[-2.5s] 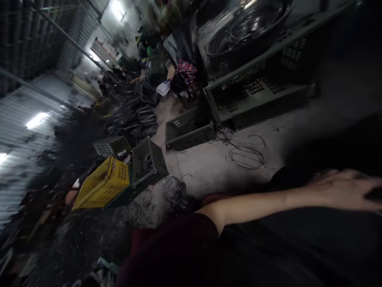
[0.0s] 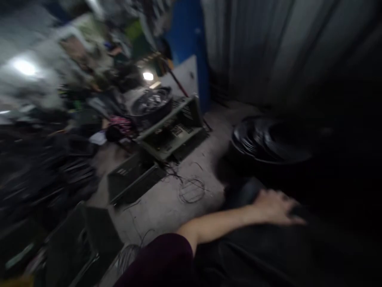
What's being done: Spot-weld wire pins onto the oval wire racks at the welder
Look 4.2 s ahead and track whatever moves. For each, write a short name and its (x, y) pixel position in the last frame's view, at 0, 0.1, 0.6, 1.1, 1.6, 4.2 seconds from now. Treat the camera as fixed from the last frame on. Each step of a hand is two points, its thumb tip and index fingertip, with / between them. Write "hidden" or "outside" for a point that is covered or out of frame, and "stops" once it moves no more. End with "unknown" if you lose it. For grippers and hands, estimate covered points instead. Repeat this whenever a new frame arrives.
black cloth sheet: (269, 247) (259, 235) (266, 247) outside outside outside
left hand: (302, 226)/(294, 209) (276, 233)/(274, 229) (265, 202)/(259, 187) (286, 278)/(304, 280) (281, 198)/(281, 185) (331, 251)/(322, 231)

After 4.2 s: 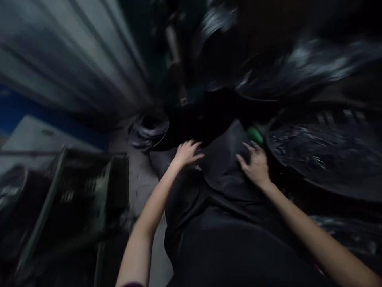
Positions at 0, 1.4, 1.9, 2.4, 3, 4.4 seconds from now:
black cloth sheet: (230, 219) (219, 199) (229, 192) (221, 218) (210, 203) (210, 203)
oval wire rack: hidden hidden hidden hidden (199, 164) (191, 162)
left hand: (196, 160)/(190, 156) (222, 147)/(216, 142) (230, 158)/(220, 144) (205, 179)/(199, 172) (170, 160)/(169, 156) (166, 152)/(169, 155)

